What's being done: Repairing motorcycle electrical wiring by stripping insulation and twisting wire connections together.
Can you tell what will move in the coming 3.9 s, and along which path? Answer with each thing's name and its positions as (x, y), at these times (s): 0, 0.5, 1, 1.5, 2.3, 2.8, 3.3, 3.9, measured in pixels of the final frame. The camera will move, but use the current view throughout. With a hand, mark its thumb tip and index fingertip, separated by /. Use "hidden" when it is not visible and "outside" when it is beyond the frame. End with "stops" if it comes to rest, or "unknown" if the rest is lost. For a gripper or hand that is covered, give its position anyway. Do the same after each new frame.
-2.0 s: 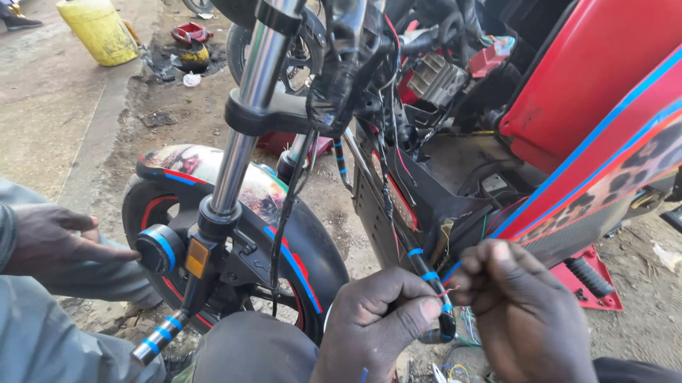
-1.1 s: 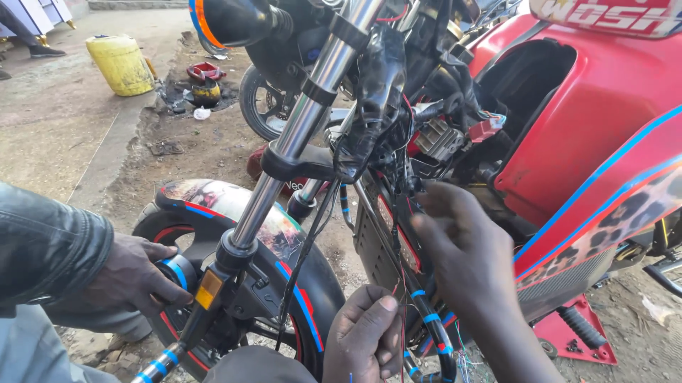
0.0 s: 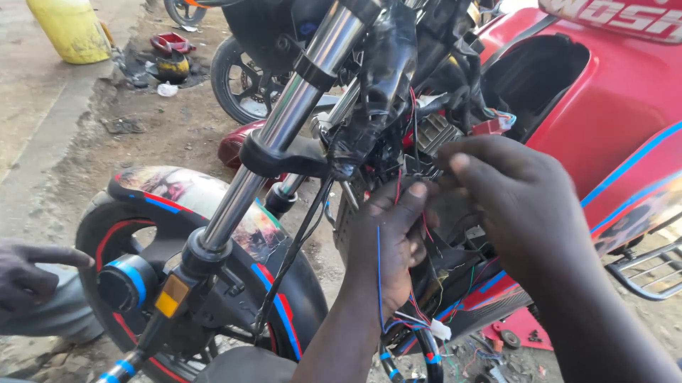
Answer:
red and blue wire harness with white connector: (416, 314) (412, 308) (409, 277) (426, 308) (444, 299) (452, 294) (436, 301) (421, 326)
black cable with red and black leads: (428, 160) (422, 101) (429, 97) (430, 117) (424, 113) (428, 133) (453, 121) (412, 171)
left hand: (421, 188)/(432, 187) (422, 191)/(430, 157) (406, 178)/(401, 134) (436, 172)/(448, 145) (432, 140)/(433, 158) (424, 156)/(425, 151) (383, 174)/(383, 174) (430, 189)/(444, 217)
right hand: (459, 164)/(439, 160) (433, 116)/(440, 105) (449, 103)/(441, 119) (457, 151)/(443, 132) (452, 148)/(433, 112) (429, 179)/(465, 133) (457, 171)/(473, 165) (455, 251)/(440, 257)

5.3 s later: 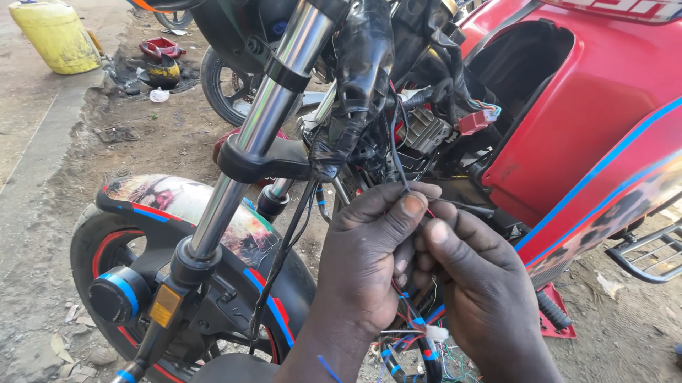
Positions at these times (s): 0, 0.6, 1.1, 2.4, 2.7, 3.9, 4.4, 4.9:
red and blue wire harness with white connector: (413, 323) (407, 331) (396, 340) (402, 349) (379, 344) (394, 342) (385, 333) (397, 337)
left hand: (418, 198)/(434, 195) (415, 199)/(424, 217) (412, 189)/(420, 201) (431, 200)/(423, 233) (411, 184)/(412, 221) (440, 211)/(444, 211) (433, 203)/(439, 206) (437, 205)/(447, 212)
right hand: (434, 230)/(421, 213) (407, 270)/(413, 288) outside (427, 289)/(450, 320) (463, 365)/(462, 341) unknown

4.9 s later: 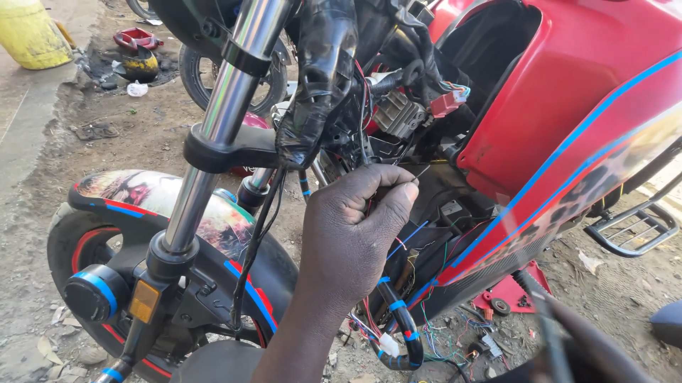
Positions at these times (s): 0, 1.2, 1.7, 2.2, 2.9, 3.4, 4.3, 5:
red and blue wire harness with white connector: (372, 322) (365, 323) (357, 328) (355, 330) (372, 329) (358, 325) (361, 321) (360, 315)
black cable with red and black leads: (364, 147) (364, 150) (364, 152) (365, 153) (367, 150) (365, 150) (367, 149) (383, 168)
scissors: (550, 330) (563, 281) hidden hidden outside stops
left hand: (410, 189)/(420, 196) (403, 189)/(413, 205) (406, 192)/(409, 212) (407, 192)/(412, 214) (415, 199)/(418, 212) (411, 192)/(417, 210) (410, 186)/(431, 193) (317, 191)/(362, 191)
right hand: (570, 363)/(550, 307) (523, 337)/(524, 264) unknown

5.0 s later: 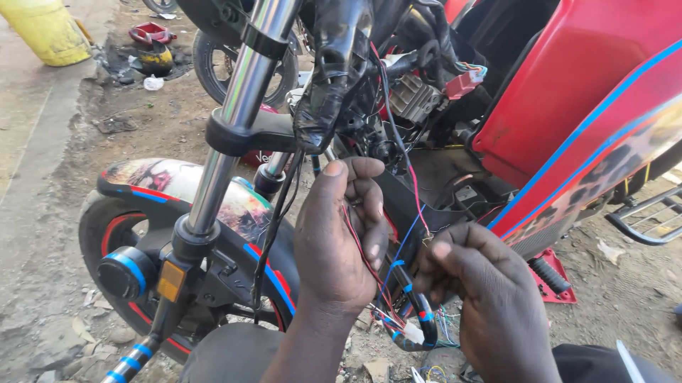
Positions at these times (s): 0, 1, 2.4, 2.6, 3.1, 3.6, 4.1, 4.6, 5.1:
red and blue wire harness with white connector: (378, 287) (399, 286) (377, 305) (390, 298) (387, 301) (392, 306) (389, 287) stops
black cable with red and black leads: (401, 147) (395, 155) (397, 158) (407, 159) (404, 160) (405, 161) (403, 159) (397, 159) (397, 161)
left hand: (336, 168)/(380, 169) (395, 233)/(403, 231) (398, 232)/(404, 222) (404, 229)/(420, 216) (414, 229)/(422, 223) (410, 231)/(416, 220) (414, 219)/(414, 216) (410, 218)/(410, 216) (408, 219)/(409, 216)
right hand: (438, 248)/(428, 262) (402, 279)/(387, 275) (417, 230)/(412, 225) (425, 228)/(415, 224) (427, 228)/(418, 232) (426, 238)/(417, 239) (421, 218)/(415, 232) (431, 227)/(433, 190) (425, 224)/(428, 228)

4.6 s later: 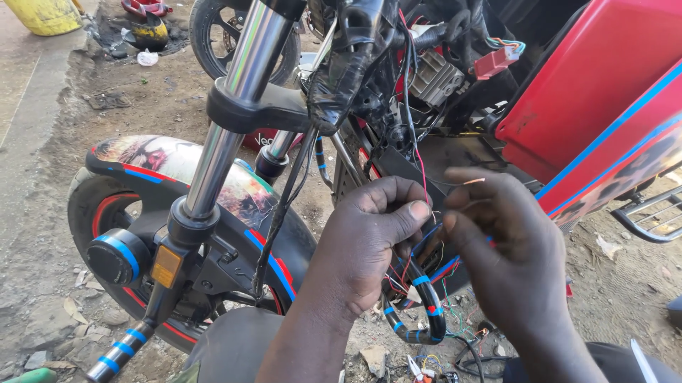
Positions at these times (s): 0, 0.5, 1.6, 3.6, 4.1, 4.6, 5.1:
red and blue wire harness with white connector: (403, 277) (401, 280) (401, 285) (401, 290) stops
left hand: (424, 208)/(425, 205) (422, 209)/(423, 206) (424, 207)/(430, 204) (423, 209)/(431, 206) (425, 208)/(432, 206) (427, 206)/(436, 203) (424, 213)/(416, 186)
right hand: (447, 218)/(451, 179) (441, 215)/(442, 219) (439, 214)/(432, 232) (440, 221)/(440, 231) (436, 216)/(438, 224) (443, 226)/(457, 205) (448, 214)/(443, 226)

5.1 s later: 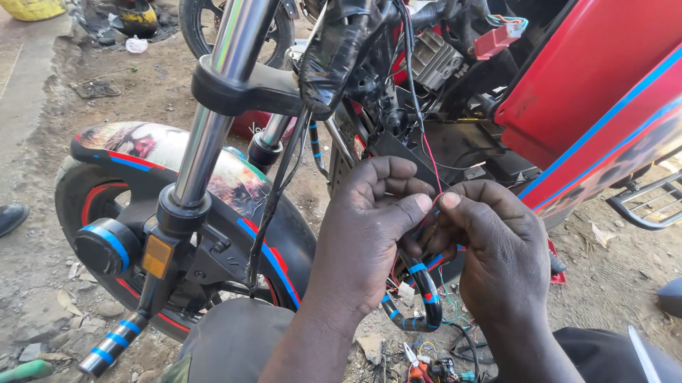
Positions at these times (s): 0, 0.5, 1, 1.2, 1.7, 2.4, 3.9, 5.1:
left hand: (424, 200)/(416, 172) (424, 197)/(414, 172) (420, 209)/(428, 194) (437, 206)/(429, 197) (419, 196)/(422, 197) (428, 210)/(437, 204) (426, 199)/(427, 199) (412, 190)/(418, 201)
right hand: (449, 200)/(443, 213) (440, 199)/(431, 212) (443, 200)/(436, 213) (455, 206)/(450, 197) (458, 187)/(461, 170) (464, 194)/(454, 183) (440, 210)/(430, 212) (426, 203)/(431, 197)

